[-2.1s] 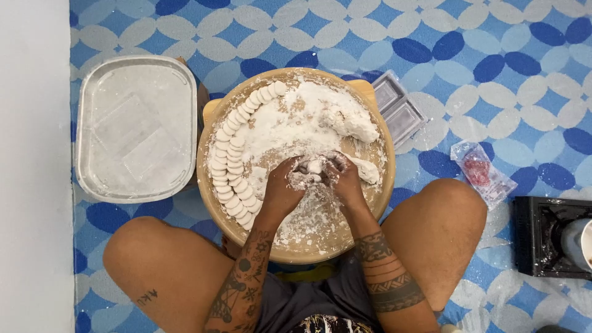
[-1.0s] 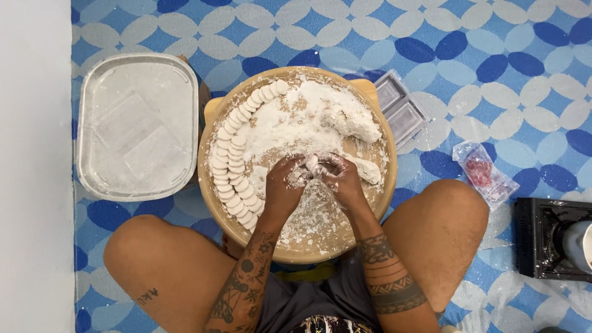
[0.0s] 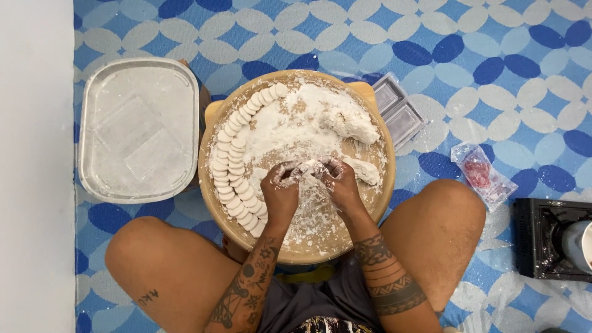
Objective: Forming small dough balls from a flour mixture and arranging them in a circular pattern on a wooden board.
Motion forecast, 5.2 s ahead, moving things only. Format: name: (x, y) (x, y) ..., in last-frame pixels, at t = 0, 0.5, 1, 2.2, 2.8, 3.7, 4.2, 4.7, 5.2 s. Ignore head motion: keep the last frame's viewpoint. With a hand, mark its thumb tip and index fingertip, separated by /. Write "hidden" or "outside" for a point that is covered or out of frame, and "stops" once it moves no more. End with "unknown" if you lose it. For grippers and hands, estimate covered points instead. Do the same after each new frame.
left hand: (305, 175)/(300, 169) (298, 181)/(298, 174) (307, 183)/(301, 171) (311, 184)/(307, 162) (308, 182)/(302, 172) (295, 181)/(295, 172) (310, 181)/(305, 170) (314, 183)/(309, 173) (301, 182)/(296, 173)
right hand: (317, 166)/(318, 163) (320, 174)/(322, 171) (330, 164)/(325, 167) (326, 182)/(323, 182) (323, 170)/(322, 164) (318, 173)/(315, 166) (323, 171)/(324, 162) (332, 174)/(334, 167) (314, 177)/(315, 173)

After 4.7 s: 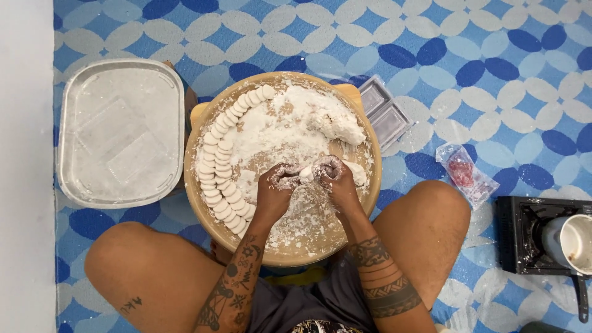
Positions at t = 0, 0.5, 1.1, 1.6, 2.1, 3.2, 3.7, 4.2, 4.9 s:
small white dough piece: (306, 174) (299, 173) (302, 170) (297, 171) (306, 168) (301, 166) (300, 177) (288, 173) (295, 163)
left hand: (302, 183)/(297, 173) (289, 182)/(284, 173) (288, 183)/(285, 179) (286, 185)/(287, 180) (292, 186)/(291, 179) (293, 182)/(288, 172) (294, 191)/(287, 171) (275, 171)/(277, 166) (292, 180)/(287, 170)
right hand: (320, 174)/(322, 166) (302, 177)/(303, 172) (309, 178)/(309, 166) (310, 174)/(307, 169) (305, 177)/(308, 170) (306, 169)/(308, 159) (309, 175)/(311, 165) (295, 179)/(293, 174) (301, 173)/(304, 159)

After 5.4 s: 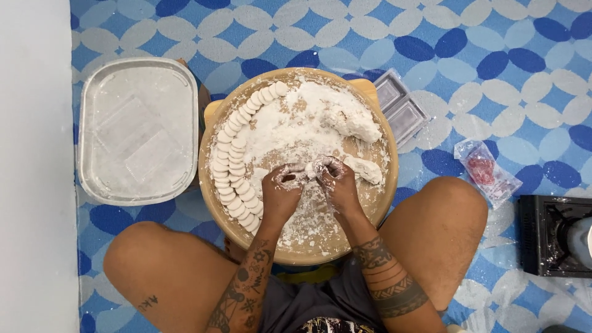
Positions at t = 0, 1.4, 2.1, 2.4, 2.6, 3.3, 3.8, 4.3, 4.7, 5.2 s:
left hand: (306, 186)/(302, 176) (300, 179)/(296, 172) (301, 182)/(298, 174) (303, 181)/(297, 174) (303, 178)/(300, 172) (298, 177)/(298, 178) (290, 181)/(293, 182) (293, 175)/(293, 176) (293, 180)/(293, 178) (295, 181)/(296, 179)
right hand: (322, 165)/(322, 165) (309, 180)/(309, 171) (316, 170)/(316, 163) (320, 170)/(328, 147) (329, 175)/(335, 157) (316, 172)/(324, 155) (311, 175)/(315, 157) (313, 180)/(314, 165) (317, 177)/(320, 159) (315, 179)/(317, 160)

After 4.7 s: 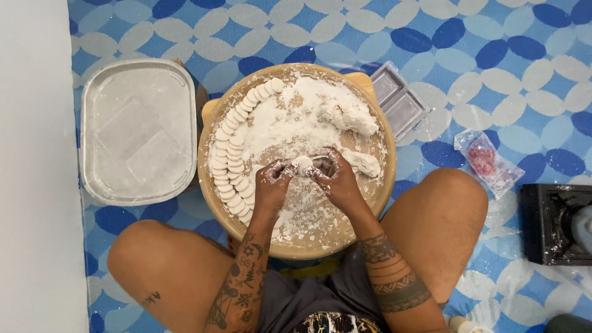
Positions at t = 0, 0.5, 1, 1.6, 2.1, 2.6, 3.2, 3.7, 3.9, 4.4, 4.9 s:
small white dough piece: (302, 165) (306, 164) (310, 164) (306, 162) (309, 165) (306, 161) (226, 136) (235, 136) stops
short floured dough log: (362, 162) (362, 162) (362, 162) (362, 162) (362, 162) (362, 162) (362, 162) (348, 164) (351, 164) (356, 163) (350, 163)
left hand: (291, 175)/(291, 173) (292, 176)/(293, 174) (298, 175)/(298, 172) (295, 174)/(293, 174) (297, 173)/(296, 166) (293, 174)/(293, 170) (231, 140)/(228, 138) (238, 131)/(235, 132) (282, 140)/(280, 135) (345, 172)/(344, 158) (332, 160)/(330, 146)
right hand: (314, 171)/(317, 153) (312, 173)/(314, 154) (320, 163)/(317, 153) (318, 170)/(320, 152) (319, 172)/(325, 148) (316, 166)/(319, 149) (324, 178)/(330, 161) (350, 175)/(356, 158) (350, 177)/(361, 159) (366, 175)/(366, 161) (361, 173)/(365, 157)

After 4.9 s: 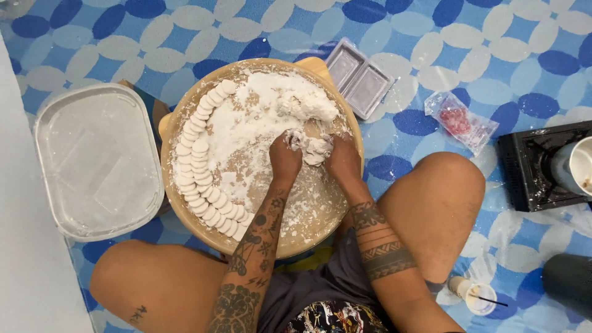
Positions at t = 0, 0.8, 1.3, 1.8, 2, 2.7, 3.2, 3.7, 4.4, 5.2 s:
small white dough piece: (296, 140) (280, 171) (271, 170) (279, 171) (277, 170) (268, 172) (271, 172) (275, 173) (275, 171) (263, 162)
left hand: (299, 151)/(295, 137) (279, 195)/(272, 179) (264, 181)/(261, 174) (270, 181)/(270, 173) (266, 181)/(263, 173) (268, 178)/(262, 175) (270, 180)/(265, 175) (271, 182)/(266, 175) (272, 183)/(264, 171) (262, 174)/(257, 167)
right hand: (330, 158)/(332, 141) (287, 169)/(285, 164) (281, 171)/(278, 163) (285, 170)/(286, 167) (289, 170)/(290, 162) (315, 167)/(318, 165) (318, 174)/(323, 167) (318, 163)/(313, 158) (286, 175)/(279, 169) (271, 167)/(267, 159)

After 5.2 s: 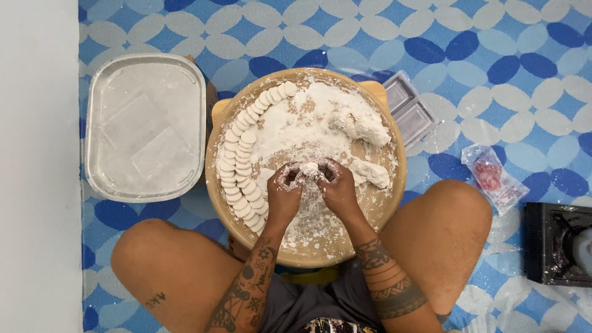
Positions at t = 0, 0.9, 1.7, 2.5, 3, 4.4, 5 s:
left hand: (306, 180)/(302, 173) (297, 179)/(299, 175) (308, 185)/(309, 182) (313, 183)/(308, 174) (303, 190)/(301, 177) (304, 188)/(299, 184) (303, 188)/(300, 182)

